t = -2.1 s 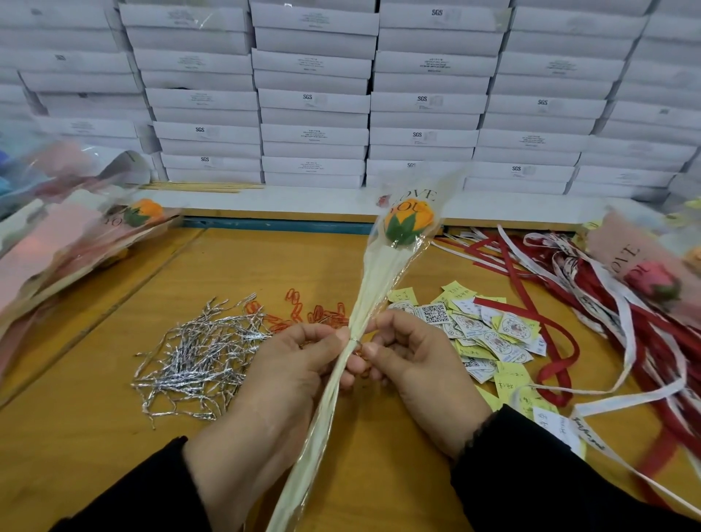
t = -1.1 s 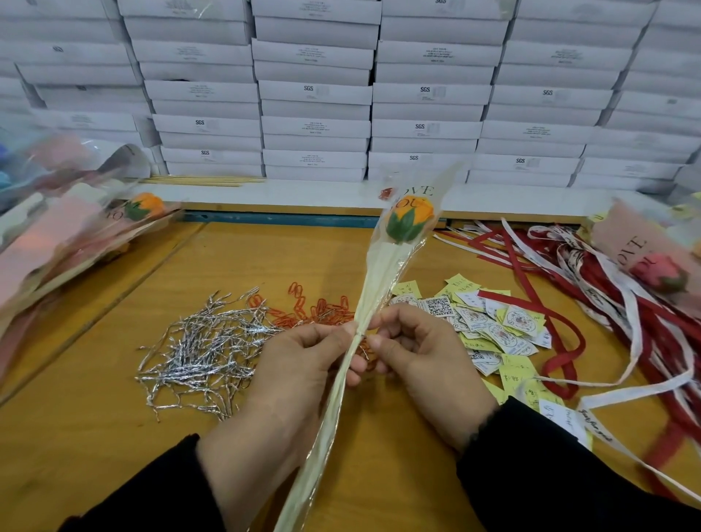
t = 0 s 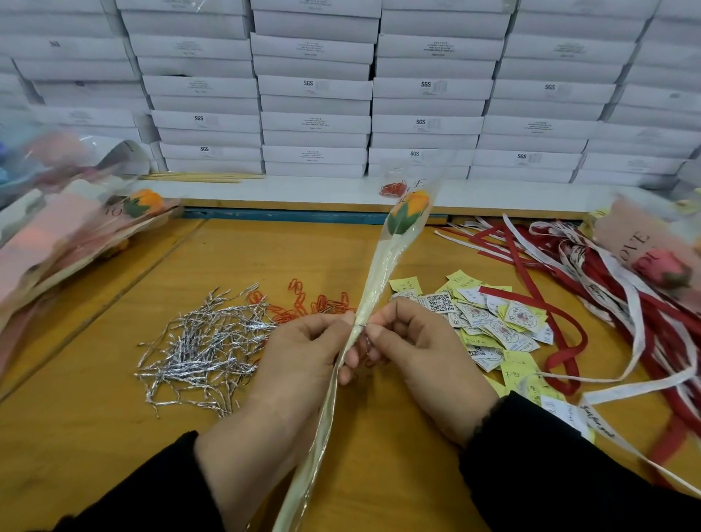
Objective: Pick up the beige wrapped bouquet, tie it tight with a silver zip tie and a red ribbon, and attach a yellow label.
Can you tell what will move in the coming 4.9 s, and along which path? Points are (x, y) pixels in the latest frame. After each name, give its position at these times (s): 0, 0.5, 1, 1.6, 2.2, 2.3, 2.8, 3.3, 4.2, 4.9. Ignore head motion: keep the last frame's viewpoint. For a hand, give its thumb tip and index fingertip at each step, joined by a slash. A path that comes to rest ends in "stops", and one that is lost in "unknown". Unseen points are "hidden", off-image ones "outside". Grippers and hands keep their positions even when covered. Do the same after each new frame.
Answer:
beige wrapped orange rose bouquet: (363, 313) (357, 312) (355, 314) (366, 316) (347, 312) (346, 311) (362, 314) (361, 316) (388, 327) (359, 319)
silver twist tie: (360, 326) (368, 332) (359, 334) (369, 338) (352, 338) (352, 339) (364, 335) (362, 336) hidden hidden
left hand: (357, 313)/(372, 332) (356, 316)/(358, 323) (357, 319)/(359, 324) (369, 319)/(371, 326) (349, 315)/(354, 319) (349, 313)/(353, 319) (366, 317)/(372, 323) (362, 316)/(368, 324) (396, 349)/(405, 357) (367, 322)/(365, 335)
right hand: (364, 327)/(362, 335) (379, 335)/(367, 315) (362, 333)/(362, 336) (363, 333)/(364, 345) (339, 345)/(346, 329) (340, 343)/(344, 334) (361, 330)/(370, 320) (357, 346)/(364, 334) (381, 302)/(384, 316) (561, 299)/(576, 304)

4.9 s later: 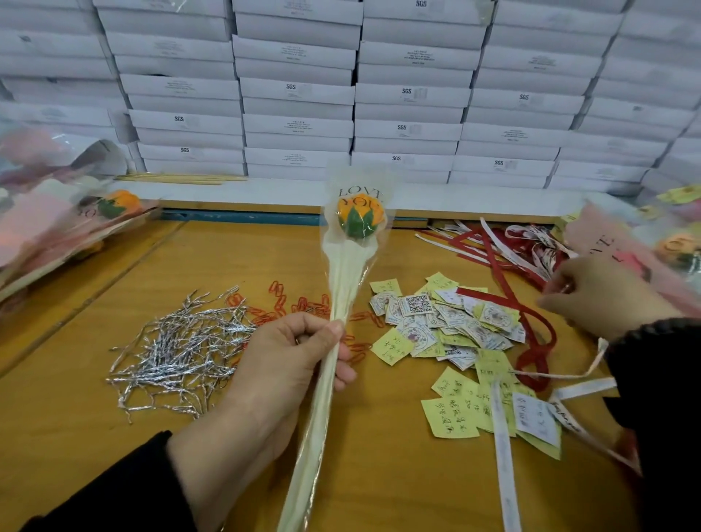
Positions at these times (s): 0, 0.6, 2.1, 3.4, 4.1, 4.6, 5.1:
beige wrapped orange rose bouquet: (337, 320) (333, 321) (298, 318) (336, 318) (353, 322) (346, 335) (345, 350)
silver twist tie: hidden hidden hidden hidden (351, 323) (344, 341) (344, 349)
red ribbon: (528, 312) (536, 319) (356, 346) (354, 332) (355, 319) (332, 317) (327, 313)
left hand: (345, 323)/(343, 336) (343, 321)/(346, 337) (299, 295)/(304, 305) (346, 308)/(346, 324) (318, 288)/(338, 338) (331, 301)/(343, 306) (341, 318)/(337, 329)
right hand: (532, 299)/(546, 304) (522, 290)/(531, 297) (417, 336)/(406, 319) (355, 324)/(359, 342) (345, 334)/(349, 335) (338, 352)/(341, 359) (334, 355)/(348, 376)

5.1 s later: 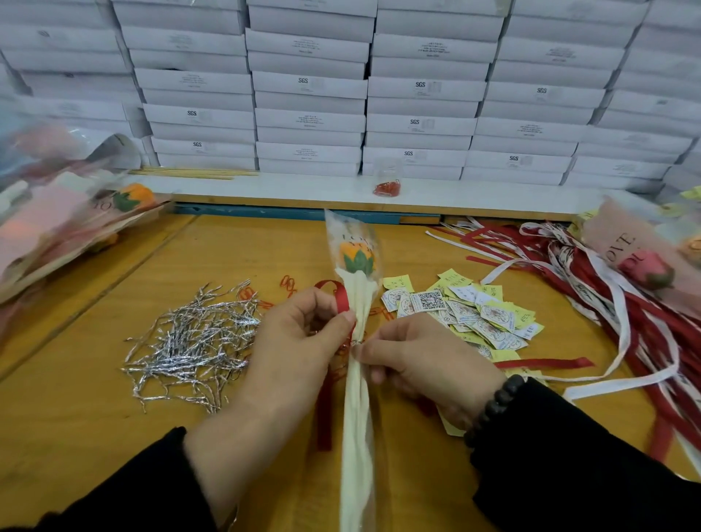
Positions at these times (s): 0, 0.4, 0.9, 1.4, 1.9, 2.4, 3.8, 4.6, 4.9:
beige wrapped orange rose bouquet: (357, 346) (350, 364) (345, 368) (344, 369) (344, 371) (357, 360) (357, 344) (360, 351) (356, 350)
red ribbon: (342, 307) (349, 321) (354, 333) (348, 333) (353, 334) (337, 318) (348, 327) (364, 346) (357, 341)
left hand: (354, 313)/(350, 324) (354, 333)/(352, 341) (357, 345)/(354, 353) (358, 351)/(358, 245) (347, 357)/(379, 313) (307, 308)/(292, 306) (347, 326)/(341, 335) (363, 332)/(373, 342) (352, 324)/(354, 341)
right hand: (346, 350)/(361, 371) (335, 366)/(353, 391) (402, 316)/(412, 327) (371, 300)/(358, 302) (348, 323)/(340, 333) (350, 323)/(341, 336) (363, 340)/(359, 332) (355, 316)/(353, 351) (344, 321)/(374, 331)

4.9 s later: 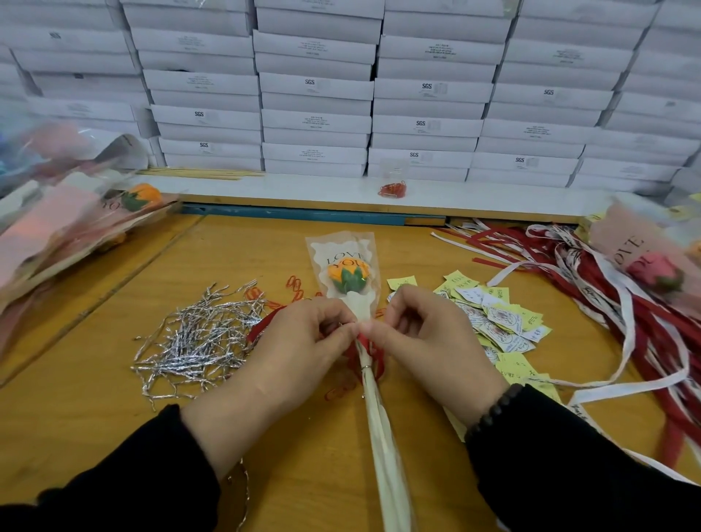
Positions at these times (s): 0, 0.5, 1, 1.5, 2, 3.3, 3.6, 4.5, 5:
red ribbon: (365, 342) (363, 330) (360, 337) (360, 330) (361, 346) (369, 351) (366, 345) (343, 337) (357, 355)
left hand: (359, 325)/(362, 342) (359, 319)/(362, 338) (350, 317)/(354, 335) (347, 318)/(348, 336) (331, 337)/(327, 343) (330, 338)/(324, 346) (324, 332)/(320, 341) (306, 308)/(328, 323) (320, 322)/(332, 326)
right hand: (352, 322)/(382, 332) (360, 336)/(364, 345) (360, 356)/(367, 323) (388, 316)/(399, 317) (417, 335)/(428, 349) (400, 355)/(416, 355) (399, 347)/(410, 349) (350, 339)/(379, 353) (353, 359)/(374, 365)

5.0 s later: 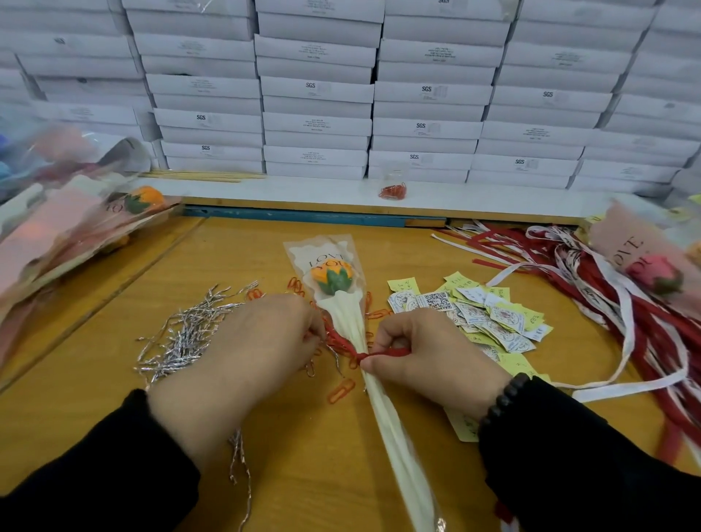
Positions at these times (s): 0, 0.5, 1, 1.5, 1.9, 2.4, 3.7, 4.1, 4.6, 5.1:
beige wrapped orange rose bouquet: (360, 354) (350, 358) (348, 351) (339, 353) (334, 356) (345, 359) (348, 356) (361, 352) (373, 359) (378, 350)
red ribbon: (357, 355) (350, 346) (349, 341) (340, 348) (343, 333) (350, 343) (355, 349) (362, 354) (373, 360) (376, 349)
left hand: (321, 323)/(333, 327) (350, 318)/(340, 337) (352, 311)/(363, 340) (348, 306)/(341, 347) (351, 319)/(338, 356) (363, 340)/(352, 368) (346, 338)/(342, 348) (323, 341)/(315, 349) (315, 345)/(301, 349) (315, 337)/(305, 346)
right hand: (354, 359)/(375, 365) (339, 362)/(370, 377) (337, 352)/(369, 382) (343, 349)/(364, 390) (372, 339)/(340, 326) (359, 346)/(338, 319) (365, 351)/(370, 353) (378, 356)/(379, 359) (397, 364)/(402, 367) (398, 351)/(404, 353)

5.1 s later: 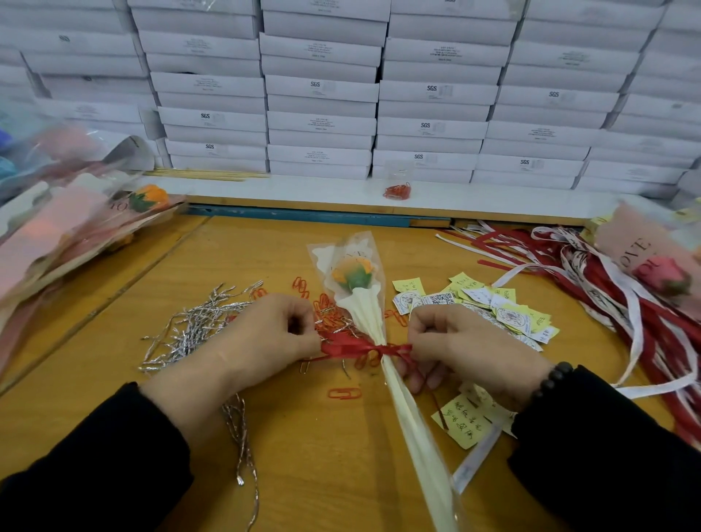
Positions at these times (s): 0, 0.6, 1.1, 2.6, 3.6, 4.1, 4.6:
beige wrapped orange rose bouquet: (384, 351) (344, 352) (315, 378) (253, 482) (267, 489) (271, 488) (272, 490)
red ribbon: (382, 350) (347, 354) (305, 390) hidden hidden hidden hidden
yellow paper label: hidden hidden hidden hidden (423, 328) (375, 292) (357, 313)
left hand: (321, 338)/(311, 346) (347, 329)/(335, 291) (324, 373)/(352, 315) (342, 305)/(339, 308) (351, 313)/(344, 317) (349, 310)/(341, 313) (356, 311)/(346, 314)
right hand: (405, 352)/(411, 354) (351, 365)/(355, 360) (402, 278)/(389, 295) (371, 318)/(381, 336) (432, 330)/(428, 335) (378, 289)/(374, 279) (354, 298)/(354, 295)

